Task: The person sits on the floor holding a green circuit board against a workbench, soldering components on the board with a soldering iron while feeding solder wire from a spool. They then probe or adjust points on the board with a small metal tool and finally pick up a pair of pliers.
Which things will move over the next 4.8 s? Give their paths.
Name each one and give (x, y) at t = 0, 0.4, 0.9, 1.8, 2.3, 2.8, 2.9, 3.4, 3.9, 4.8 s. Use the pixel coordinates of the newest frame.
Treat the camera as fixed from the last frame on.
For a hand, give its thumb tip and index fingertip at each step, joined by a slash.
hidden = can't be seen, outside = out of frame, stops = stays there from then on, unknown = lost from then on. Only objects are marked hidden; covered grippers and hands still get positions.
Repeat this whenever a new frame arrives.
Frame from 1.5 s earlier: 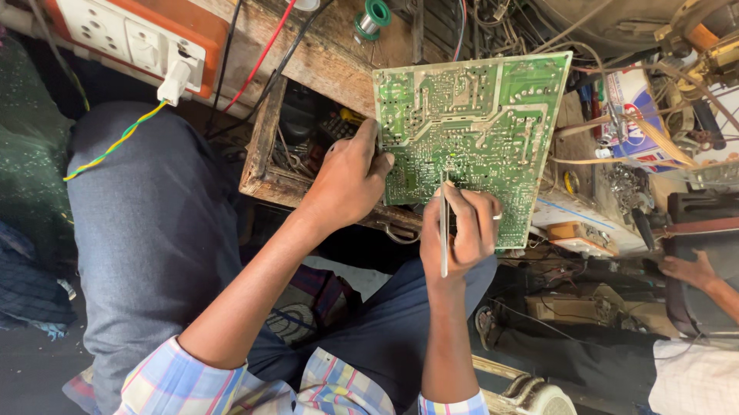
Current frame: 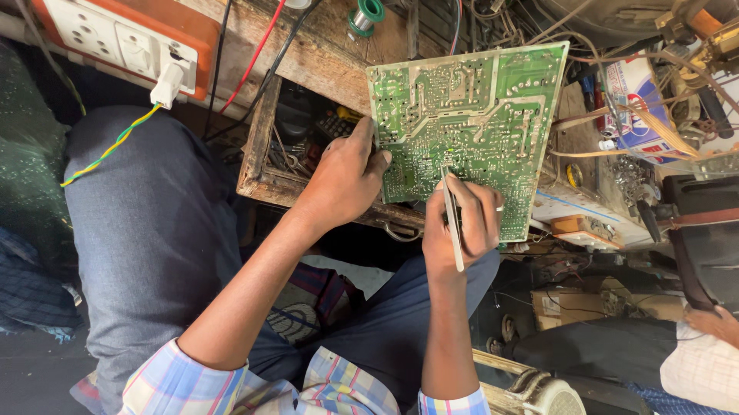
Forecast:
green circuit board: (464, 138) (463, 138) (466, 135) (464, 136) (459, 140) (434, 126) (423, 119) (384, 118) (443, 138) (447, 144)
metal tweezers: (453, 221) (460, 218) (498, 193) (501, 225) (549, 258) (507, 212) (505, 216) (470, 199) hidden hidden
teal-handled pliers: hidden hidden hidden hidden hidden hidden hidden (448, 200) (477, 225) (542, 282)
left hand: (385, 155)/(379, 127) (386, 155)/(378, 126) (386, 155)/(379, 129) (385, 156)/(378, 134) (384, 152)/(377, 125) (357, 121)/(332, 92) (345, 116)/(328, 100) (314, 93)/(310, 90) (358, 131)/(348, 126) (355, 127)/(346, 120)
right hand: (446, 183)/(451, 176) (448, 181)/(454, 173) (458, 175)/(463, 164) (471, 191)/(477, 182) (518, 219)/(529, 216) (514, 237)/(520, 226) (518, 238)/(524, 227) (482, 223)/(488, 212) (460, 207)/(459, 183) (554, 305)/(525, 314)

